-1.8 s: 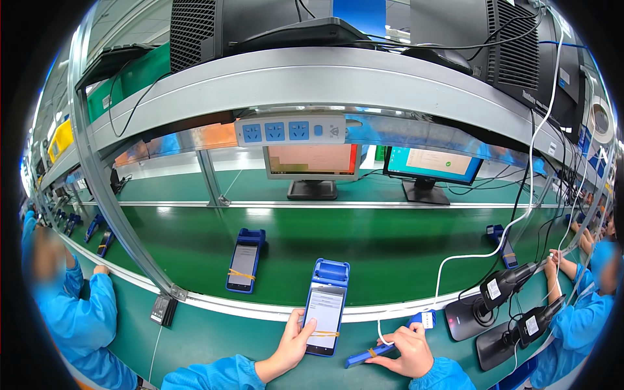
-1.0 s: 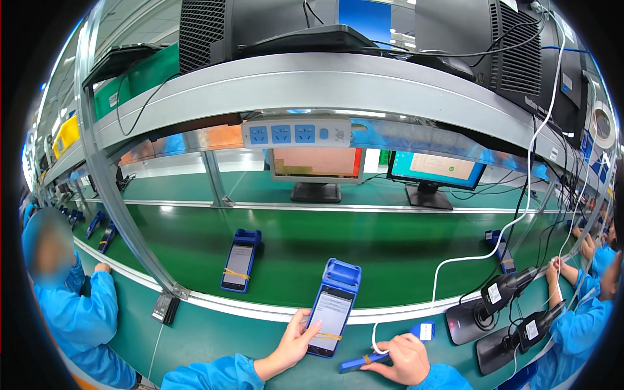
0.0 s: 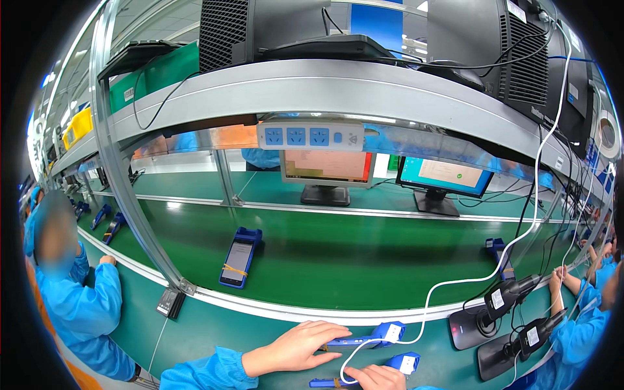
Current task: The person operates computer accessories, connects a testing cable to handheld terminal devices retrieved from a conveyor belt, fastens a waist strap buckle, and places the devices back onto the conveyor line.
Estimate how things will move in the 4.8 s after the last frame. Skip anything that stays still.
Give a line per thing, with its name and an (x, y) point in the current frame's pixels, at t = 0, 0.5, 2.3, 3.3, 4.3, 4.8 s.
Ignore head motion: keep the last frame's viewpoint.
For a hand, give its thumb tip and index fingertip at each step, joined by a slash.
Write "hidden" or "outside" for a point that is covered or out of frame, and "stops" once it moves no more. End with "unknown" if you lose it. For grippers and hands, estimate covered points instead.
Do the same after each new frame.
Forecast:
blue handheld terminal with rubber band: (365, 376) (371, 378) (366, 382) hidden (277, 263) (274, 260)
white testing cable: (493, 275) (498, 276) (498, 276) (484, 285) (487, 259) (482, 262)
left hand: (339, 354)/(348, 335) outside/(349, 370) outside/(348, 383) (348, 387)/(349, 379) (274, 275)/(279, 264) (279, 262)/(276, 257)
right hand: outside/(349, 371) (467, 335)/(458, 343) (451, 354)/(470, 341) (358, 383)/(364, 383) (363, 337)/(368, 336) (345, 338)/(351, 336)

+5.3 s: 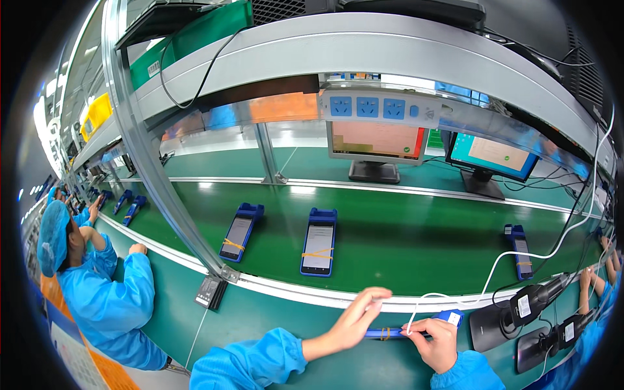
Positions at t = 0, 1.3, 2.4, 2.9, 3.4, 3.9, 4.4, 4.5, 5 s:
blue handheld terminal with rubber band: (411, 331) (440, 341) (424, 344) (424, 342) (437, 340) stops
left hand: (380, 307)/(386, 296) (380, 315)/(392, 311) (378, 322)/(388, 317) (391, 299)/(395, 291) (420, 284)/(430, 263) (403, 293)/(406, 278) outside/(414, 382) outside/(423, 388) (419, 387)/(400, 383)
right hand: (405, 333)/(409, 330) (422, 350)/(435, 335) (399, 356)/(420, 339) (409, 354)/(437, 337) (342, 363)/(329, 358) (358, 352)/(351, 345) (460, 309)/(475, 295) (466, 308)/(488, 292) (469, 330)/(483, 326)

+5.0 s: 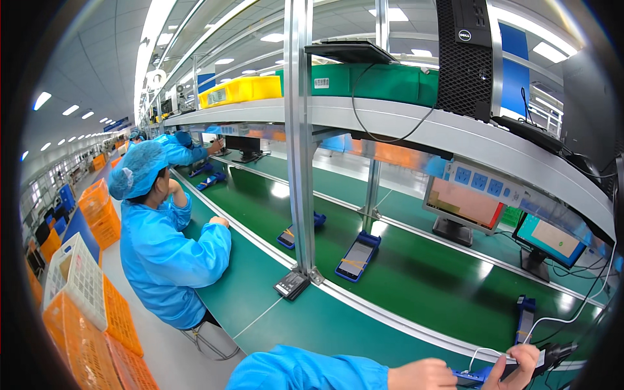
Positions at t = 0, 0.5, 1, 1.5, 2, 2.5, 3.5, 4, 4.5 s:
blue handheld terminal with rubber band: (470, 376) (463, 375) (461, 374) (459, 369) stops
left hand: outside (437, 365)/(443, 353) (440, 372)/(447, 369) (437, 361)/(445, 364) stops
right hand: (503, 357)/(515, 352) (477, 385)/(495, 377) (464, 374)/(464, 371) (460, 368)/(460, 366) (455, 371)/(460, 365) (457, 371)/(461, 367) stops

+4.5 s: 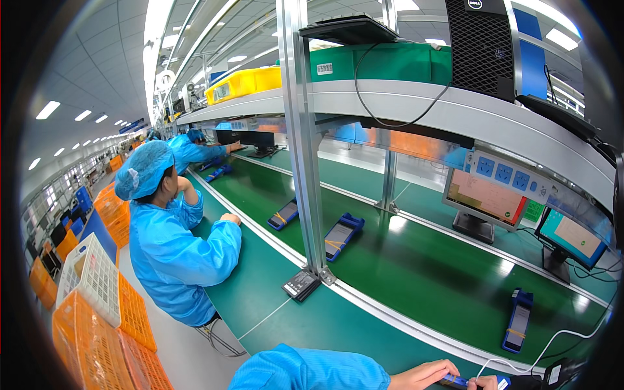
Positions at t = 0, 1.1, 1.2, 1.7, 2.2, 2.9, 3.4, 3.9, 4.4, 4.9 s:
blue handheld terminal with rubber band: (468, 382) (465, 382) (467, 382) (480, 382) (449, 295) (424, 272) stops
blue handheld terminal with rubber band: (518, 321) (518, 321) (518, 321) (518, 321) (518, 321) (518, 321) (518, 308) (515, 340) (477, 373) (461, 373)
left hand: (448, 373)/(455, 375) (448, 373)/(453, 376) (445, 371)/(451, 373) (446, 389)/(459, 375) (431, 301)/(428, 295) (446, 299)/(450, 283) (486, 320)/(476, 309) (445, 346)/(445, 336) (432, 387)/(443, 376) (465, 343)/(469, 330)
right hand: (473, 383)/(474, 382) (488, 378)/(488, 376) (487, 374)/(488, 375) (470, 382)/(474, 382) outside outside (449, 388)/(457, 388) (489, 373)/(495, 374) (456, 376)/(460, 373) (454, 382)/(459, 380)

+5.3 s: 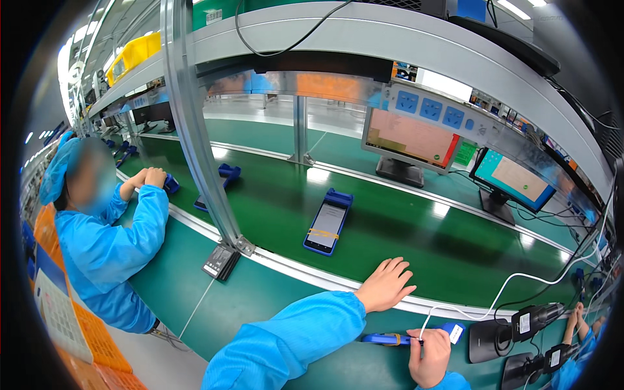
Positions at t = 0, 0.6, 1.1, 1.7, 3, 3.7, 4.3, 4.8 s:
blue handheld terminal with rubber band: (409, 338) (443, 348) (466, 342) (424, 342) (450, 346) (436, 351) stops
right hand: (405, 342)/(415, 338) (399, 353)/(421, 343) (432, 352)/(454, 339) (396, 351)/(418, 340) (417, 355)/(439, 346) (411, 357)/(432, 348) (454, 362)/(465, 350) unknown

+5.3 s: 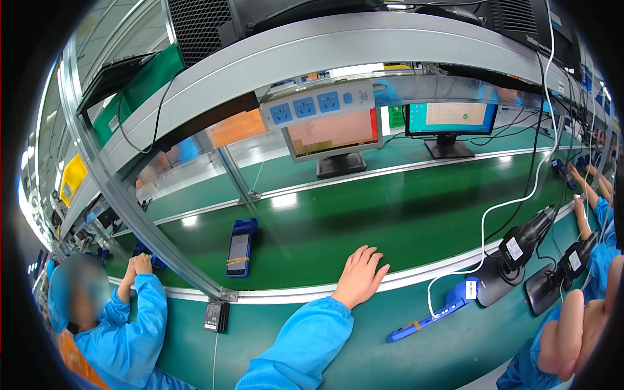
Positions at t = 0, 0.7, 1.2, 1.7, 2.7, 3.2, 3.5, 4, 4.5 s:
blue handheld terminal with rubber band: (435, 316) (435, 316) (435, 316) (435, 316) (446, 307) (376, 238) (342, 226) (334, 231) (335, 236)

